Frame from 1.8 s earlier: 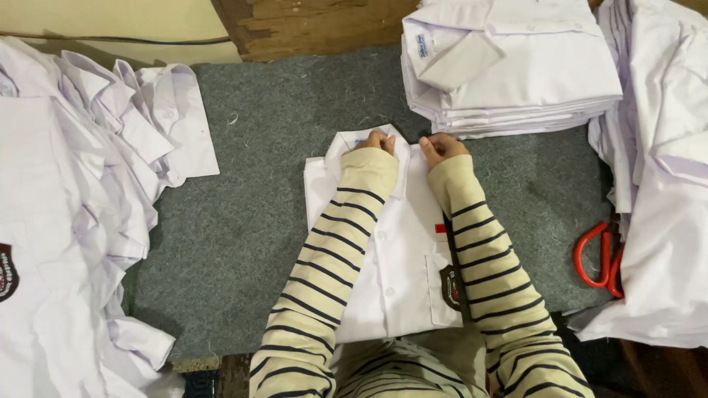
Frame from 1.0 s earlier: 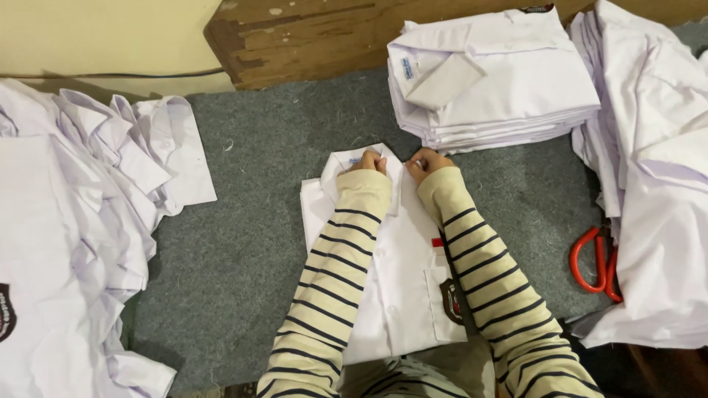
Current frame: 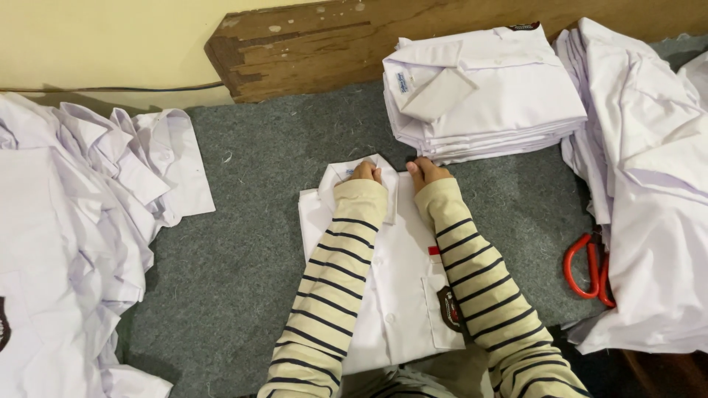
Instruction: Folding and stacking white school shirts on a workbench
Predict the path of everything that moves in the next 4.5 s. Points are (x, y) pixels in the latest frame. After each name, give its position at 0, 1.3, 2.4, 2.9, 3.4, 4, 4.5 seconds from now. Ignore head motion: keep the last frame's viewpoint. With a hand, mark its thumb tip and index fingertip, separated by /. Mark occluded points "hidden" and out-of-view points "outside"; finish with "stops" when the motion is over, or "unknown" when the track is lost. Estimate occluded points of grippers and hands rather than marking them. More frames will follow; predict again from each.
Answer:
left hand: (378, 170)/(373, 173) (364, 204)/(367, 191) (314, 188)/(310, 190) (307, 189)/(304, 191) (318, 193)/(317, 186) (318, 194)/(315, 189) (323, 185)/(312, 189)
right hand: (410, 164)/(414, 168) (381, 170)/(376, 160) (330, 174)/(339, 172) (328, 175)/(339, 174) (330, 175)/(339, 175) (329, 176)/(339, 175) (328, 179)/(336, 166)

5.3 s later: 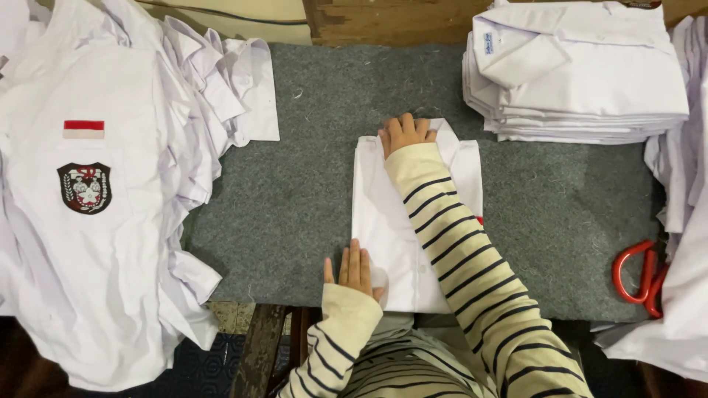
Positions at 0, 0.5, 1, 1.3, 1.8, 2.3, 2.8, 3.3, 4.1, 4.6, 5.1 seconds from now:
left hand: (382, 287)/(362, 249) (361, 301)/(349, 296) (351, 306)/(356, 312) (352, 305)/(351, 311) (353, 307)/(346, 308) (403, 281)/(404, 255) (418, 325)/(404, 281) (397, 306)/(389, 270) (434, 206)/(453, 184) (455, 198)/(470, 176) (465, 207)/(479, 173)
right hand: (382, 132)/(390, 126) (362, 154)/(365, 151) (361, 154)/(366, 152) (361, 153)/(365, 151) (360, 153)/(367, 151) (361, 155)/(367, 151) (360, 151)/(367, 149) (354, 151)/(368, 143) (410, 268)/(423, 234) (434, 280)/(443, 253) (438, 265)/(464, 236)

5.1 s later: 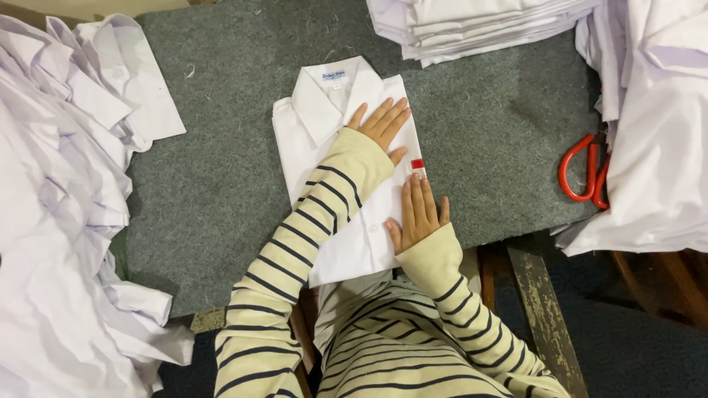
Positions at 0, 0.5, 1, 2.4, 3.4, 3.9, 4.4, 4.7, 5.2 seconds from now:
left hand: (405, 151)/(409, 110) (406, 150)/(409, 110) (404, 147)/(406, 111) (293, 281)/(299, 281) (303, 287)/(302, 289) (389, 280)/(372, 248) (363, 272)/(367, 253) (365, 298)/(371, 296) (295, 207)/(309, 198)
right hand: (387, 221)/(405, 184) (390, 256)/(412, 214) (366, 299)/(373, 254) (462, 256)/(465, 246) (457, 233)/(473, 225) (316, 233)/(317, 233) (291, 187)/(298, 145) (286, 161)/(295, 113) (354, 91)/(348, 77)

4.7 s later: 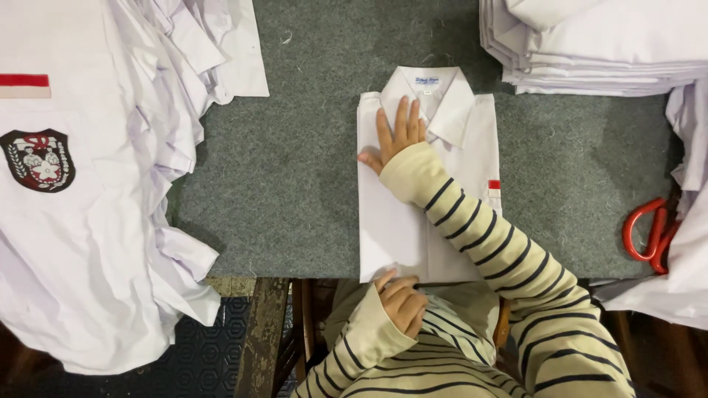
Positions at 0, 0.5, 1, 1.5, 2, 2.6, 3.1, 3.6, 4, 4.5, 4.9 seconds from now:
left hand: (418, 307)/(423, 307) (389, 203)/(404, 197) (401, 100)/(414, 105) (373, 79)/(363, 43) (372, 105)/(377, 98) (335, 112)/(320, 77) (425, 235)/(408, 197) (412, 284)/(390, 246) (386, 302)/(386, 275) (367, 261)/(360, 235) (417, 195)/(416, 183)
right hand: (359, 154)/(381, 110) (446, 104)/(446, 88) (452, 102)/(457, 84) (454, 101)/(457, 85) (421, 122)/(412, 109) (416, 127)/(411, 113) (376, 152)/(370, 122) (369, 149)/(368, 113) (368, 149)/(369, 112) (362, 250)/(364, 196) (367, 359)/(351, 306)

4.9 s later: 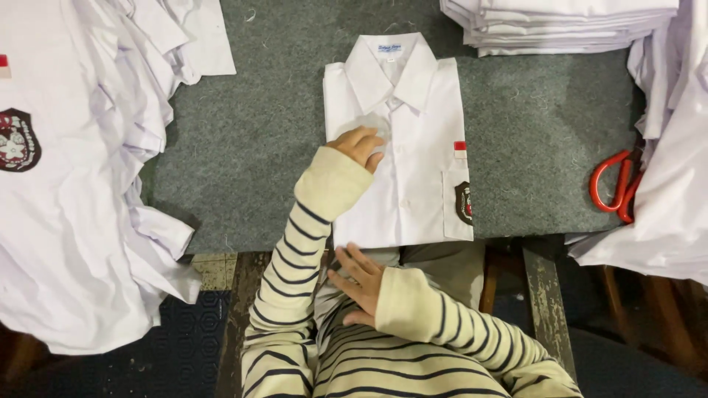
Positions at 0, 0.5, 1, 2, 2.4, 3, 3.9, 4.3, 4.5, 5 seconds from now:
left hand: (382, 155)/(381, 145) (408, 130)/(415, 94) (410, 133)/(415, 93) (412, 134)/(418, 92) (412, 134)/(419, 91) (415, 133)/(421, 91) (414, 133)/(421, 89) (415, 133)/(419, 91) (402, 117)/(409, 100) (380, 90)/(381, 82)
right hand: (345, 321)/(325, 270) (379, 214)/(406, 168) (435, 166)/(446, 130) (440, 100)/(437, 69) (440, 97)/(438, 67) (437, 99)/(437, 71) (438, 87)/(455, 61) (436, 87)/(453, 59) (436, 87)/(450, 54) (436, 84)/(450, 53)

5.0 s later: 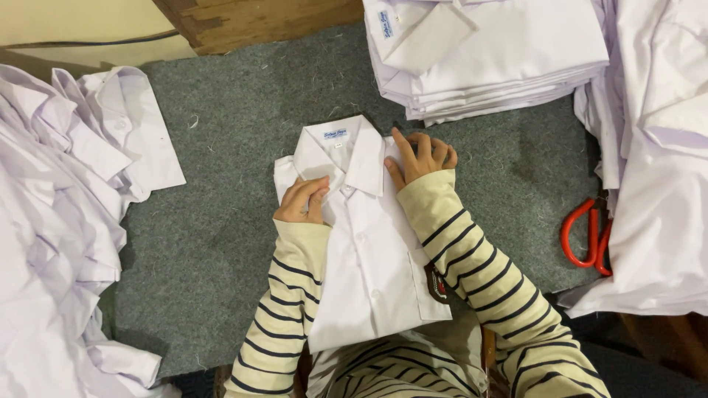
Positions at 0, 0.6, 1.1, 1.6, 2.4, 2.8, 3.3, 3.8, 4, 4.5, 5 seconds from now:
folded white school shirt: (361, 237) (361, 237) (361, 237) (361, 237) (361, 237) (361, 237) (362, 241) (377, 246) (396, 262) (431, 274) (413, 285)
left hand: (329, 186)/(327, 180) (362, 208)/(365, 180) (342, 210)/(342, 172) (372, 274)/(367, 234) (341, 349)/(345, 329) (357, 397)/(343, 370) (371, 387)/(365, 365) (393, 347)/(397, 334) (408, 358)/(414, 343) (374, 352)/(389, 334) (347, 363)/(381, 338)
right hand: (387, 162)/(395, 131) (364, 191)/(362, 154) (376, 180)/(388, 134) (369, 327)/(377, 279) (394, 357)/(380, 338) (386, 351)/(382, 340) (386, 332)/(380, 317) (408, 331)/(425, 298) (452, 344)/(457, 313) (544, 317)/(536, 277) (534, 312)/(537, 267)

